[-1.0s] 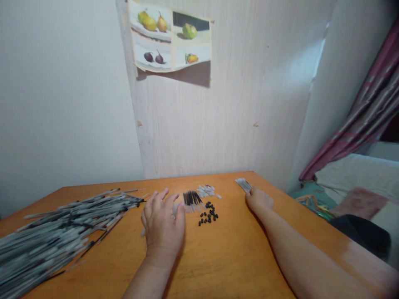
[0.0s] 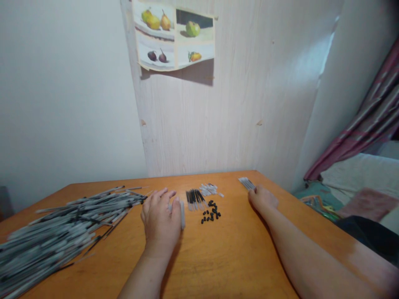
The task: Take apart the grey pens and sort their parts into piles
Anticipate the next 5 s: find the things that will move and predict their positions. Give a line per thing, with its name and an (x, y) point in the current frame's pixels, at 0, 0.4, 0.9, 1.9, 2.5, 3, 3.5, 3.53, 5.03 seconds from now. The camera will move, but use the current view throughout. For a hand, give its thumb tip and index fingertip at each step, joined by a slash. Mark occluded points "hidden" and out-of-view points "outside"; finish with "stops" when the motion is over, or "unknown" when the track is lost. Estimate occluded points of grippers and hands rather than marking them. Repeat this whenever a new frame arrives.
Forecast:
translucent grey pen barrel: hidden (183, 215) (183, 215) (183, 215) (183, 215) (184, 215) (179, 212) (179, 212) (178, 206)
left hand: (176, 199)/(174, 194) (167, 196)/(168, 192) (156, 197)/(156, 195) (151, 198)/(151, 197) (152, 198)/(153, 197) (153, 197)/(154, 197) (157, 197)/(159, 196) (159, 196)/(160, 196) (182, 199)/(183, 199)
right hand: (252, 190)/(255, 194) (243, 188)/(245, 193) (210, 200)/(214, 206) (185, 217)/(189, 219) (185, 217)/(189, 218) (187, 215)/(190, 217) (186, 214)/(189, 223) (187, 213)/(189, 223) (211, 197)/(214, 202)

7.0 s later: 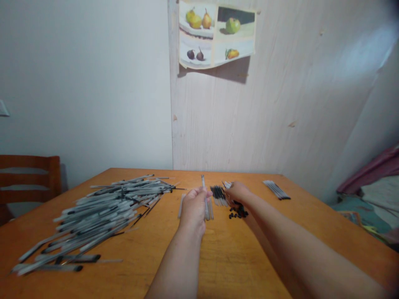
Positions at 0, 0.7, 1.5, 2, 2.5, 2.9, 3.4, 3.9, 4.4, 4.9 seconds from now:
translucent grey pen barrel: (204, 196) (212, 199) (233, 215) (234, 214) (234, 214) (235, 216) (234, 215) (233, 214) (231, 212) (229, 211)
thin black ink refill: (226, 190) (241, 183) (256, 180) (255, 180) (254, 181) (253, 183) (244, 192) (237, 201) hidden hidden
left hand: (209, 187)/(208, 191) (214, 192)/(215, 193) (241, 206)/(239, 210) (244, 209)/(240, 213) (244, 210)/(239, 215) (245, 210)/(240, 216) (244, 209)/(240, 213) (239, 207)/(239, 209) (236, 204)/(236, 208) (236, 204)/(237, 204)
right hand: (228, 195)/(230, 197) (243, 182)/(241, 180) (263, 173)/(269, 162) (261, 174)/(264, 164) (260, 175)/(262, 166) (259, 174)/(261, 166) (251, 178)/(248, 177) (243, 184)/(242, 183) (240, 185)/(239, 189) (241, 185)/(239, 193)

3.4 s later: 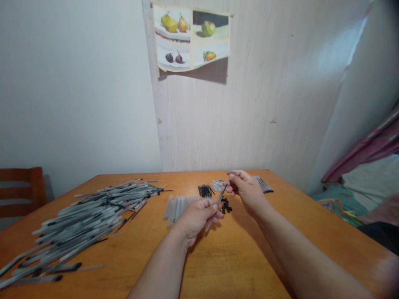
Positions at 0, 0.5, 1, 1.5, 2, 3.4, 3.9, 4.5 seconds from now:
translucent grey pen barrel: (214, 213) (213, 212) (212, 210) (211, 209) (211, 210) (206, 212) (208, 211) (212, 210)
thin black ink refill: (224, 189) (218, 199) hidden hidden hidden hidden hidden hidden
small black pen end cap: hidden hidden hidden hidden hidden (231, 206) (233, 198) (224, 190)
left hand: (222, 206)/(220, 210) (218, 204)/(220, 206) (216, 202)/(218, 205) (216, 202)/(219, 201) (217, 205)/(219, 200) (211, 203)/(214, 199) (213, 205)/(216, 201) (219, 210)/(221, 205)
right hand: (230, 175)/(228, 175) (222, 182)/(223, 181) (219, 184)/(220, 187) (220, 183)/(219, 191) (219, 184)/(218, 192) (233, 212)/(236, 212) (234, 202)/(235, 202) (226, 193)/(226, 190)

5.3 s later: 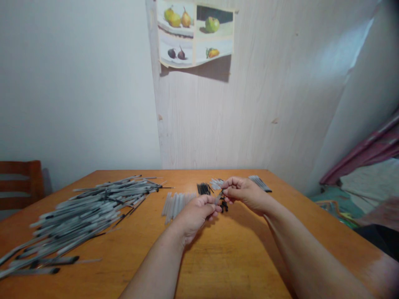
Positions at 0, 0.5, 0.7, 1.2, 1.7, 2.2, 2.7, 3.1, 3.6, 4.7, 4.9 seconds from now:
right hand: (224, 193)/(224, 191) (224, 193)/(224, 192) (224, 194)/(223, 191) (224, 194)/(223, 192) (224, 197)/(226, 196) (223, 196)/(227, 198) (220, 193)/(231, 200) (221, 186)/(229, 202) (223, 191)/(226, 197) stops

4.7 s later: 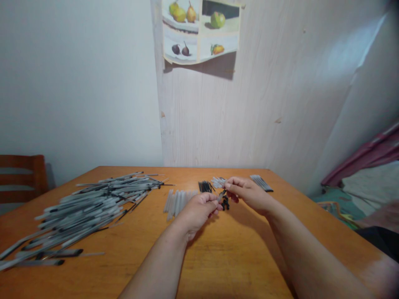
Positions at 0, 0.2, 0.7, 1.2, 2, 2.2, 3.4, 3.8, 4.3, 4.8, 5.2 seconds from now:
translucent grey pen barrel: (212, 206) (212, 206) (212, 207) (212, 206) (212, 206) (212, 206) (212, 206) (212, 206) (211, 205) (200, 200) (195, 196)
small black pen end cap: (223, 192) (223, 192) (222, 194) (223, 192) (222, 194) (222, 194) (223, 193) (223, 193) (222, 194) (199, 178) (188, 178)
left hand: (222, 203)/(222, 205) (222, 203)/(222, 205) (224, 206)/(222, 207) (223, 202)/(222, 204) (222, 205)/(222, 205) (221, 205)/(221, 205) (225, 203)/(223, 206) (222, 205)/(222, 205) (220, 203)/(220, 204) (205, 188)/(202, 190) (196, 187)/(194, 188)
right hand: (226, 186)/(228, 194) (225, 189)/(228, 195) (220, 188)/(232, 198) (226, 187)/(226, 193) (222, 188)/(229, 195) (221, 188)/(228, 196) (226, 190)/(229, 194) (224, 190)/(229, 194) (221, 189)/(228, 194) (236, 180)/(239, 187) (238, 190)/(237, 192)

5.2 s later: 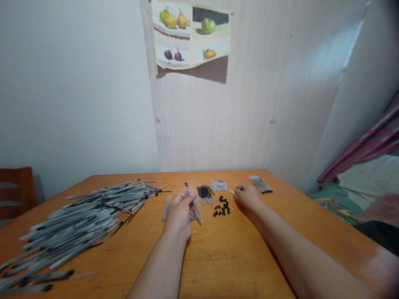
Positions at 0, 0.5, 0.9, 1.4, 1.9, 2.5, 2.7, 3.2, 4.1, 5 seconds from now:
translucent grey pen barrel: (194, 203) (194, 203) (194, 202) (188, 195) (192, 195) (196, 196) (196, 196) (197, 195) (198, 195) (205, 195)
small black pen end cap: (186, 184) (186, 184) (187, 184) (174, 185) (175, 185) (180, 186) (180, 186) (180, 186) (181, 186) (206, 183)
small clear pen tip: (233, 192) (231, 192) (234, 196) (218, 204) (209, 207) (211, 207) (213, 206) (214, 204) (215, 203) hidden
left hand: (195, 193)/(193, 194) (196, 192)/(194, 194) (195, 192)/(193, 194) (186, 190)/(184, 190) (188, 189)/(186, 190) (192, 190)/(191, 191) (194, 189)/(192, 191) (196, 188)/(195, 191) (198, 188)/(197, 190) (210, 193)/(211, 188)
right hand: (238, 192)/(237, 195) (233, 193)/(234, 194) (236, 196)/(238, 198) (221, 205)/(224, 206) (212, 209)/(214, 212) (212, 209)/(214, 212) (212, 207)/(214, 209) (215, 205)/(216, 208) (217, 204)/(217, 208) (225, 191)/(225, 197)

